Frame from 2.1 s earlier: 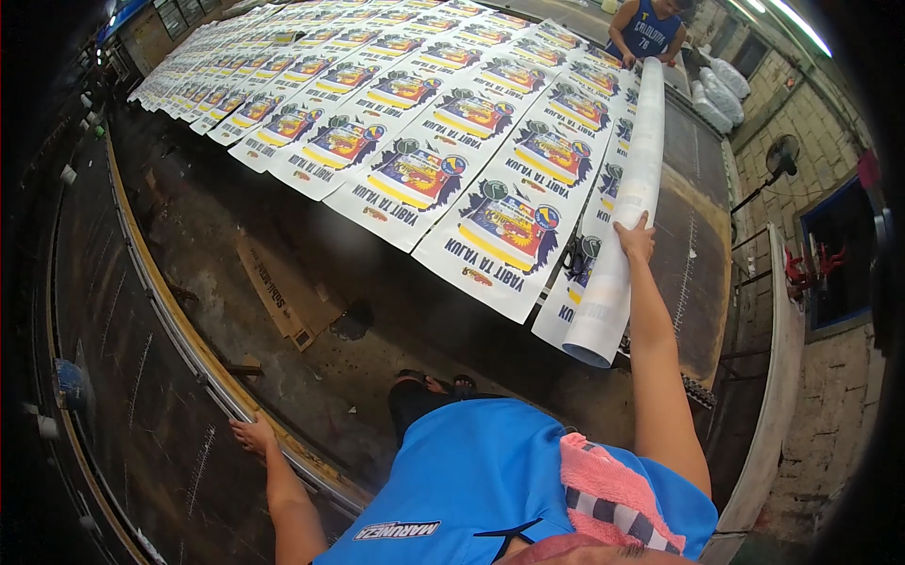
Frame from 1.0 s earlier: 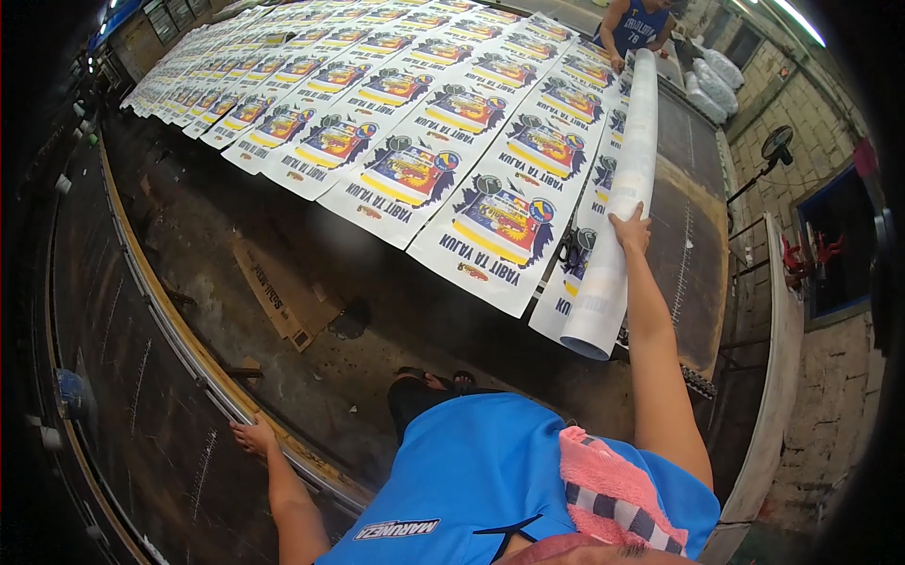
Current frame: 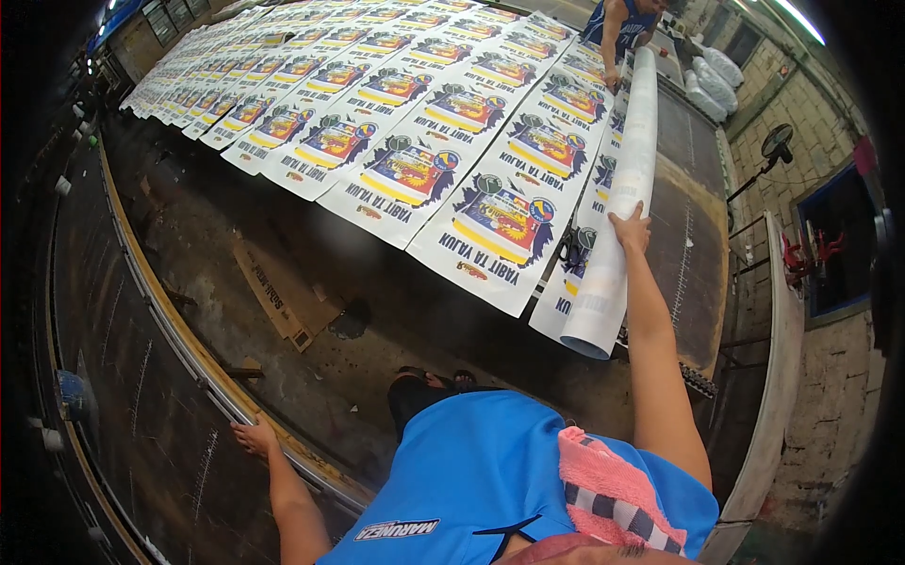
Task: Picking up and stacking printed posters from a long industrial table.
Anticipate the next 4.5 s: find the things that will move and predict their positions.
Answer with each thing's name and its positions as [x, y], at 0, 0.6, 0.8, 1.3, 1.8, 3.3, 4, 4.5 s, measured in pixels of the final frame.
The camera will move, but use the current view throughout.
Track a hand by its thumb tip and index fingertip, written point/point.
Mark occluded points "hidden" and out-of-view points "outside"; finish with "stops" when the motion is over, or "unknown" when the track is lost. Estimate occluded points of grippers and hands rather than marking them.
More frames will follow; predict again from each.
stack of printed poster strips: [536, 157] [536, 157] [536, 157] [536, 157] [501, 109] [360, 76] [276, 56] [247, 29]
left hand: [254, 417]/[229, 422] [255, 416]/[230, 423] [256, 415]/[232, 421] [330, 322]/[307, 301] [448, 235]/[428, 219] [352, 168]/[352, 152] [266, 184]/[266, 176] [285, 162]/[288, 174]

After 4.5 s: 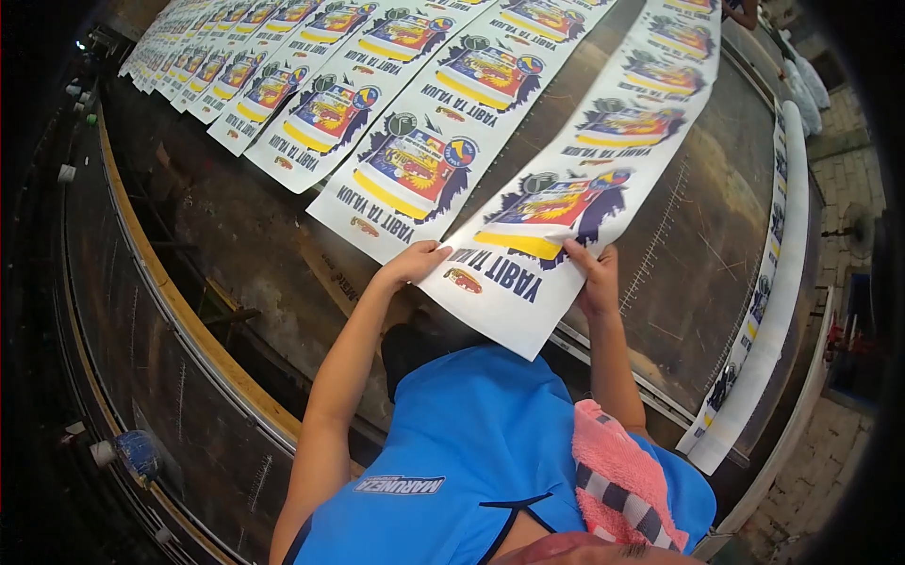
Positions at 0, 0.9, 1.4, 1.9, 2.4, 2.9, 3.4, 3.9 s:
stack of printed poster strips: [611, 144] [371, 87] [278, 63] [235, 46] [323, 22] [299, 17] outside [163, 36]
printed poster strip: [375, 64] [375, 64] [375, 64] [375, 64] [375, 64] [336, 24] [375, 75] hidden
left hand: [451, 252]/[448, 259] [356, 193]/[353, 181] [329, 157]/[338, 161] [278, 130]/[280, 128] [231, 83]/[221, 81] [224, 74]/[229, 72] [229, 137]/[237, 134] [217, 113]/[227, 102]
right hand: [568, 245]/[565, 232] [451, 222]/[457, 221] [358, 123]/[375, 112] [332, 150]/[343, 145] [356, 179]/[364, 177] [341, 122]/[346, 118] outside [206, 75]/[211, 71]

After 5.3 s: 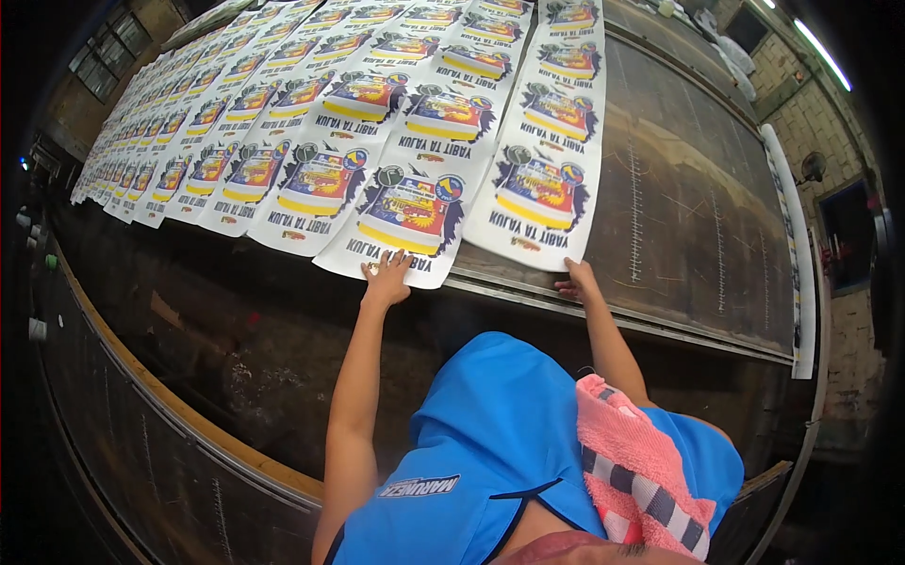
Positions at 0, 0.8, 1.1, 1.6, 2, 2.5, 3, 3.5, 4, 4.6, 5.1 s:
stack of printed poster strips: [552, 127] [552, 131] [542, 123] [549, 112] [494, 96] [433, 110] [426, 126] [420, 137] [374, 134] [331, 123] [316, 108]
left hand: [407, 291]/[410, 257] [483, 214]/[477, 218] [480, 214]/[478, 219] [458, 209]/[452, 218] [439, 130]/[462, 154] [361, 150]/[374, 147] [346, 200]/[354, 198] [354, 226]/[351, 214] [311, 177]/[312, 161] [273, 196]/[266, 181] [248, 181]/[251, 177]
right hand: [565, 258]/[563, 262] [564, 262]/[556, 270] [503, 233]/[482, 241] [565, 204]/[571, 204] [460, 195]/[476, 183] [425, 278]/[427, 271] [460, 251]/[447, 250] [454, 258]/[450, 258] [432, 234]/[431, 232] [346, 226]/[359, 218] [326, 203]/[336, 204]

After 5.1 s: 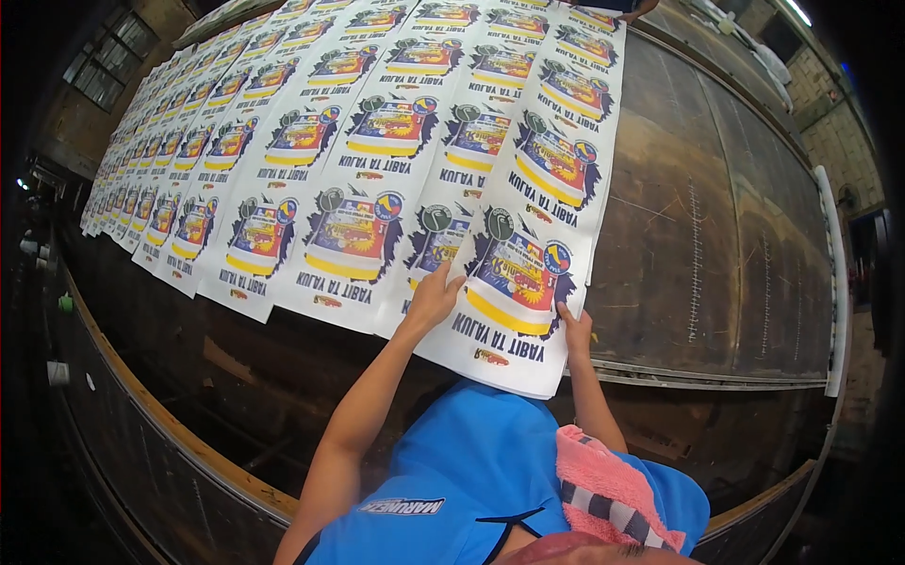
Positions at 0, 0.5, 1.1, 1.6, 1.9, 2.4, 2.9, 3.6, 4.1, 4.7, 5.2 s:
stack of printed poster strips: [546, 181] [507, 166] [472, 172] [392, 154] [368, 164] [345, 170] [260, 164] [262, 167] [234, 174] [202, 180] [210, 168]
left hand: [462, 279]/[453, 266] [409, 273]/[403, 262] [413, 271]/[401, 242] [320, 242]/[314, 225] [316, 254]/[305, 242] [300, 256]/[298, 242] [197, 239]/[200, 230] [233, 282]/[230, 276] [219, 270]/[221, 258] [181, 243]/[180, 235] [189, 245]/[187, 234]
right hand: [560, 305]/[561, 302] [527, 298]/[534, 293] [514, 293]/[526, 288] [433, 267]/[436, 261] [406, 269]/[413, 260] [401, 281]/[413, 271] [326, 259]/[334, 250] [306, 269]/[316, 260] [288, 248]/[298, 244] [238, 247]/[253, 237] [211, 254]/[222, 251]

